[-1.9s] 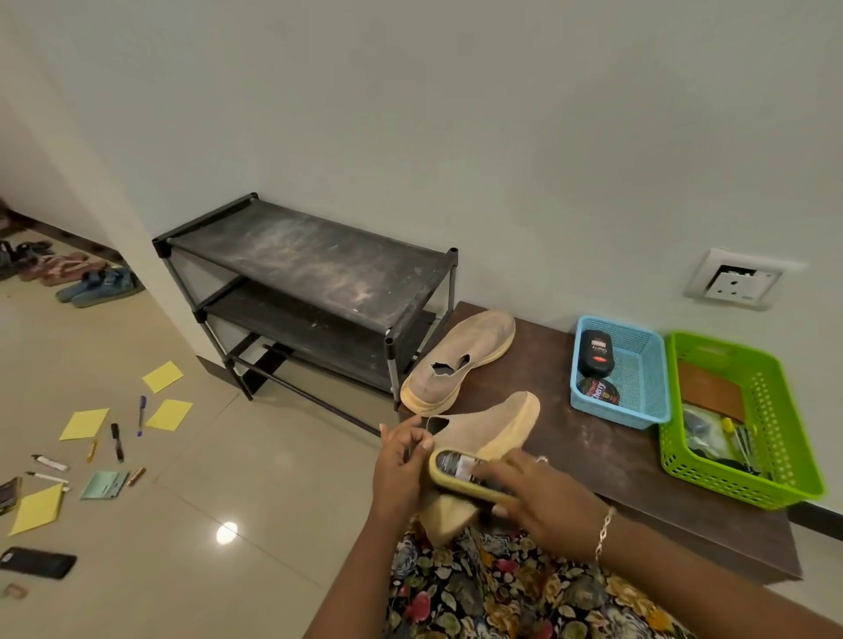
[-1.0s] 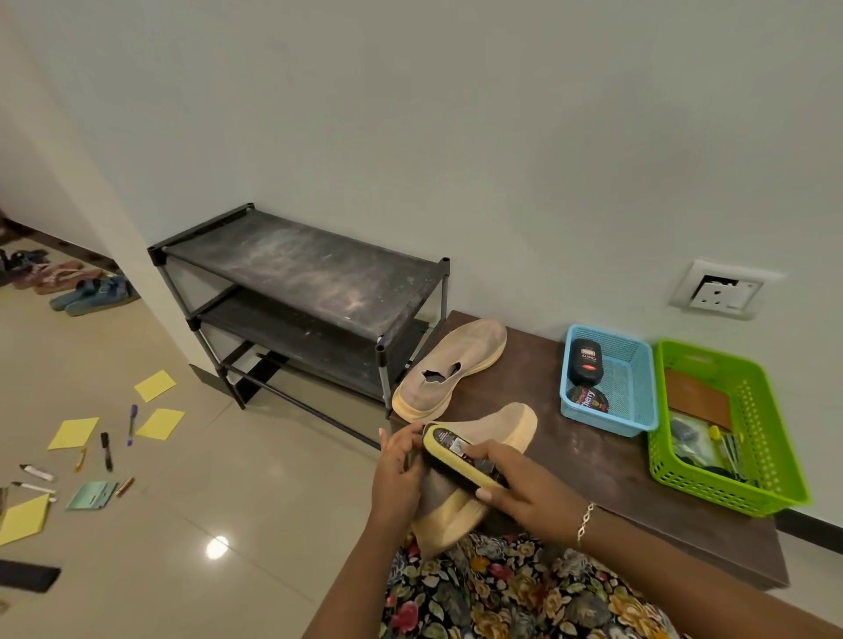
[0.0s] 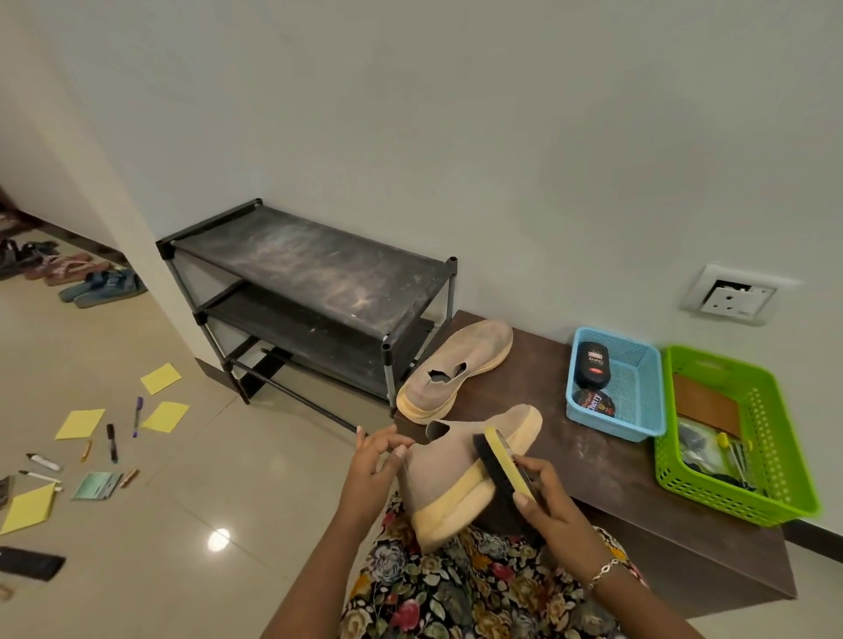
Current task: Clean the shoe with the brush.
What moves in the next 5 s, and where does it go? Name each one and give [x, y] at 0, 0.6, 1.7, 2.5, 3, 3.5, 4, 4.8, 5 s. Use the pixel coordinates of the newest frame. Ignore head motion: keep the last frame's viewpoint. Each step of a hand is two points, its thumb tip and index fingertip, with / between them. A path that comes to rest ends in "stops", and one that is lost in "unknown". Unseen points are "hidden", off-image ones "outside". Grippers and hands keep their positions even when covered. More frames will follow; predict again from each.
beige slip-on shoe: [464, 468] [488, 470] [576, 418] [540, 439] [535, 438] [543, 442] [527, 457] [525, 460] [539, 449]
yellow shoe brush with black bristles: [507, 474] [543, 495] [681, 404] [564, 401] [590, 428] [581, 425] [558, 423] [549, 418] [571, 422]
left hand: [402, 445]/[416, 445] [461, 441]/[459, 448] [546, 374]/[554, 385] [515, 374]/[526, 357] [507, 374]/[513, 355] [521, 378]/[528, 361] [515, 381]/[527, 368] [505, 382]/[518, 371] [515, 388]/[522, 372]
right hand: [511, 494]/[505, 464] [546, 500]/[545, 472] [681, 401]/[696, 377] [576, 434]/[561, 386] [585, 435]/[579, 405] [581, 434]/[573, 406] [559, 454]/[555, 416] [556, 453]/[543, 404] [570, 430]/[565, 405]

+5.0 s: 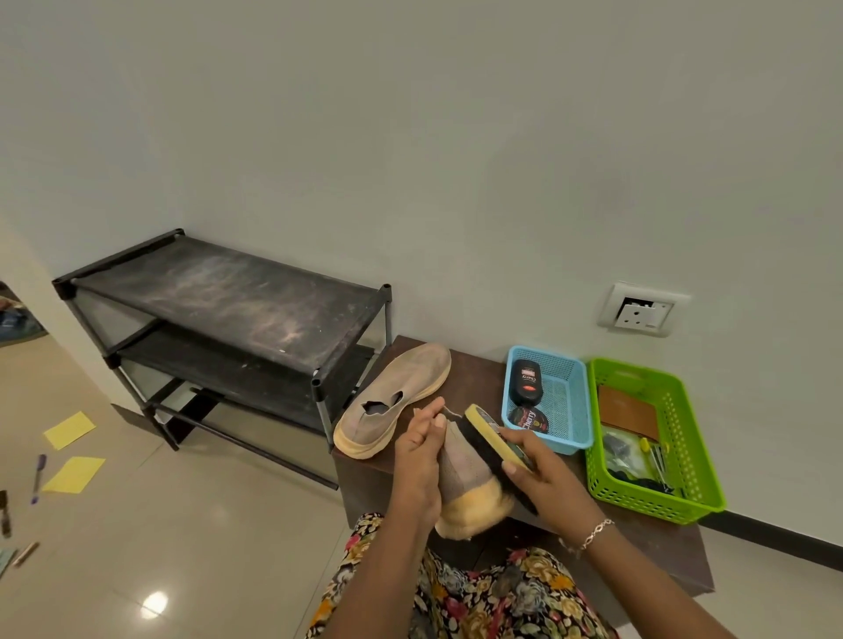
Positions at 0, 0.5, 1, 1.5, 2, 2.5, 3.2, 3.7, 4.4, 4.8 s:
beige slip-on shoe: [468, 480] [470, 453] [465, 421] [442, 415] [445, 408] [432, 408] [425, 409] [422, 414] [418, 388] [414, 388]
yellow shoe brush with black bristles: [495, 449] [537, 450] [547, 378] [498, 339] [496, 326] [480, 347] [451, 356] [423, 377] [412, 396] [412, 399]
left hand: [442, 418]/[449, 401] [434, 396]/[437, 381] [434, 384]/[440, 377] [397, 372]/[402, 349] [413, 381]/[426, 368] [396, 379]/[415, 363] [395, 386]/[407, 379] [390, 383]/[400, 363] [385, 387]/[395, 387] [378, 389]/[386, 381]
right hand: [495, 458]/[488, 433] [531, 457]/[534, 427] [546, 380]/[555, 357] [475, 377]/[504, 320] [478, 354]/[500, 304] [457, 371]/[485, 328] [440, 373]/[452, 344] [417, 409]/[422, 365] [401, 431]/[412, 387] [407, 431]/[409, 389]

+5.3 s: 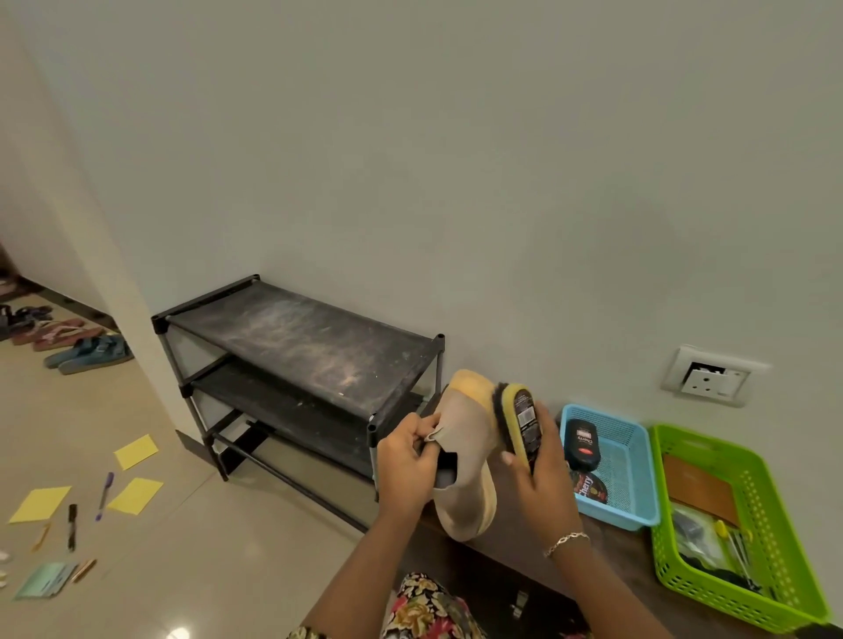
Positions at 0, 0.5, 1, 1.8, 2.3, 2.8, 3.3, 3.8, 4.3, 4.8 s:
beige slip-on shoe: [465, 452] [470, 433] [478, 442] [508, 476] [446, 491] [463, 513] [481, 510] [474, 498] [485, 489] [491, 486]
yellow shoe brush with black bristles: [519, 426] [464, 474] [463, 509] [571, 410] [448, 428] [442, 471] [525, 522] [496, 506] [500, 490] [504, 495]
left hand: [431, 440]/[441, 438] [426, 441]/[437, 441] [429, 444]/[440, 442] [459, 454]/[458, 435] [446, 528]/[403, 476] [456, 596]/[412, 507] [460, 558]/[405, 500] [475, 560]/[407, 486] [443, 576]/[449, 501] [443, 529]/[461, 499]
right hand: [499, 447]/[528, 400] [454, 502]/[469, 446] [454, 533]/[461, 479] [523, 426]/[552, 409] [432, 463]/[441, 421] [432, 504]/[437, 458] [503, 550]/[520, 516] [481, 522]/[497, 486] [494, 505]/[506, 471] [500, 509]/[510, 472]

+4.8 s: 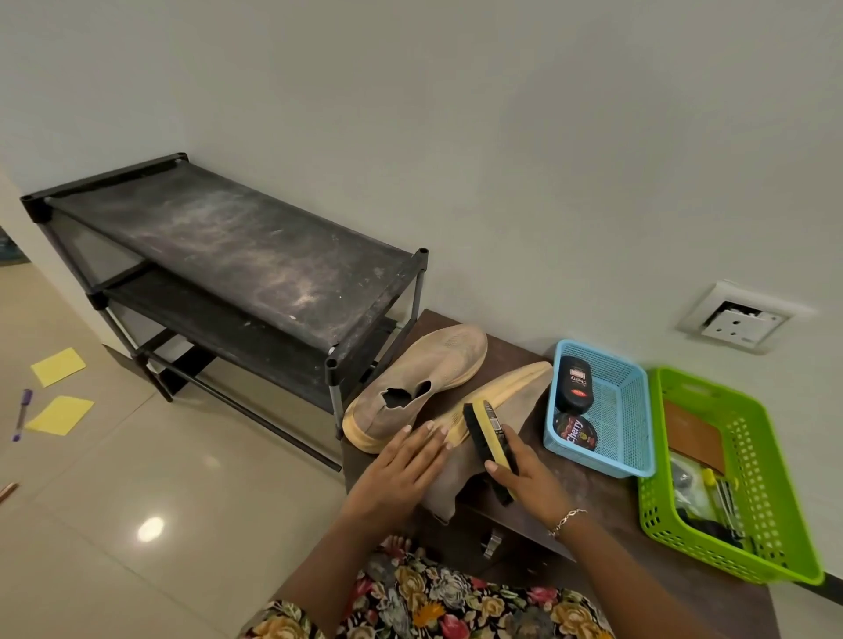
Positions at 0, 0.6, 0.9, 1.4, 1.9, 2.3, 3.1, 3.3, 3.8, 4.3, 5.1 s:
beige slip-on shoe: [474, 432] [454, 417] [452, 420] [446, 424] [458, 416] [457, 413] [452, 420] [461, 420] [466, 426] [469, 426] [464, 450]
yellow shoe brush with black bristles: [489, 444] [472, 426] [476, 427] [461, 418] [426, 472] [426, 474] [482, 399] [444, 472] [502, 392] [505, 410] [459, 431]
left hand: [416, 480]/[438, 446] [410, 525]/[424, 435] [414, 537]/[423, 441] [410, 530]/[406, 436] [413, 521]/[406, 435] [412, 510]/[406, 431] [421, 513]/[409, 436] [422, 522]/[411, 442] [455, 521]/[422, 428] [446, 418]/[457, 388] [413, 457]/[440, 436]
right hand: [485, 461]/[497, 417] [468, 444]/[477, 402] [471, 445]/[482, 398] [470, 439]/[463, 396] [438, 499]/[419, 455] [438, 500]/[419, 454] [487, 423]/[484, 386] [462, 495]/[439, 457] [503, 410]/[503, 384] [500, 426]/[503, 400] [469, 448]/[463, 416]

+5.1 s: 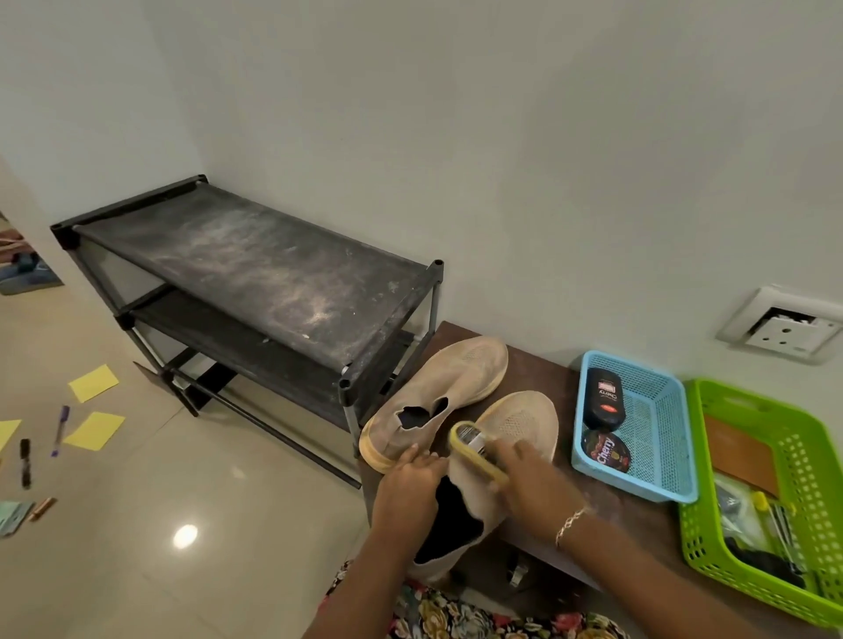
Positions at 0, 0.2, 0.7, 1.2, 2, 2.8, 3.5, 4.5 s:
beige slip-on shoe: [485, 474] [481, 479] [481, 478] [482, 482] [490, 488] [466, 477] stops
yellow shoe brush with black bristles: [479, 453] [512, 432] [511, 434] [490, 475] [478, 450] [548, 398] [471, 470] [458, 494]
left hand: [431, 482]/[459, 459] [424, 473]/[456, 442] [418, 478]/[448, 457] [420, 471]/[442, 453] [442, 502]/[464, 499] [413, 463]/[427, 449] [442, 509]/[457, 508] [440, 506]/[459, 496]
right hand: [490, 472]/[483, 437] [524, 448]/[516, 415] [523, 455]/[514, 421] [505, 495]/[496, 454] [484, 464]/[479, 429] [543, 417]/[549, 385] [478, 491]/[475, 448] [460, 524]/[455, 482]

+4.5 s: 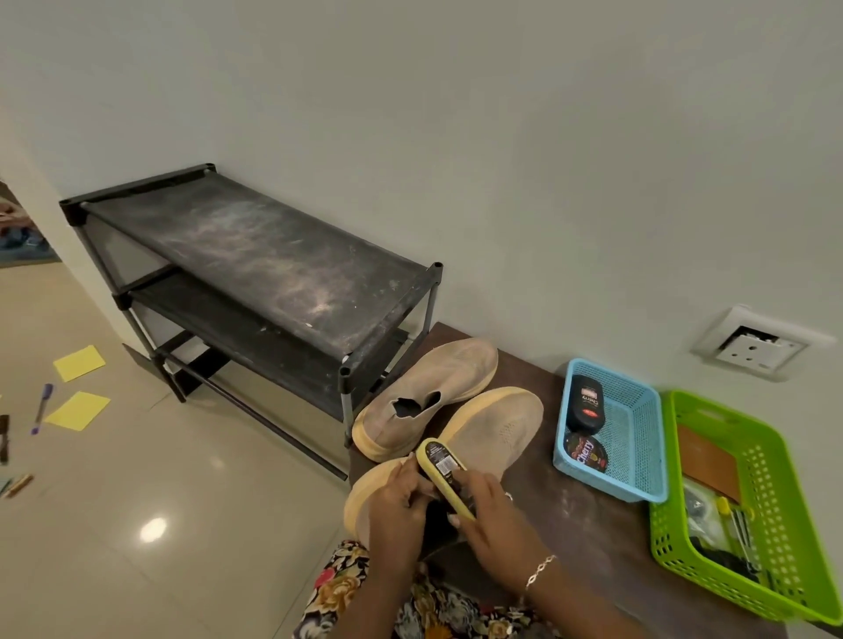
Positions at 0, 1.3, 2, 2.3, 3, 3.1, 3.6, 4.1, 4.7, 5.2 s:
beige slip-on shoe: [450, 461] [449, 468] [463, 467] [454, 471] [460, 460] [453, 465] [462, 468] [454, 481] [535, 542] [518, 485]
yellow shoe brush with black bristles: [448, 480] [514, 394] [441, 465] [541, 406] [437, 479] [496, 427] [551, 454] [550, 501] [631, 513] [648, 459]
left hand: [429, 491]/[448, 482] [425, 482]/[438, 480] [410, 470]/[421, 464] [412, 458]/[419, 455] [399, 462]/[407, 458] [408, 460]/[413, 459] [451, 490]/[426, 443] [383, 524]/[408, 499] [544, 453]/[544, 472] [509, 382]/[489, 388]
right hand: [448, 507]/[445, 468] [513, 417]/[518, 394] [449, 484]/[443, 446] [538, 429]/[547, 405] [441, 513]/[436, 459] [506, 452]/[499, 416] [541, 476]/[554, 456] [546, 509]/[554, 485] [625, 520]/[632, 488] [657, 469]/[662, 433]

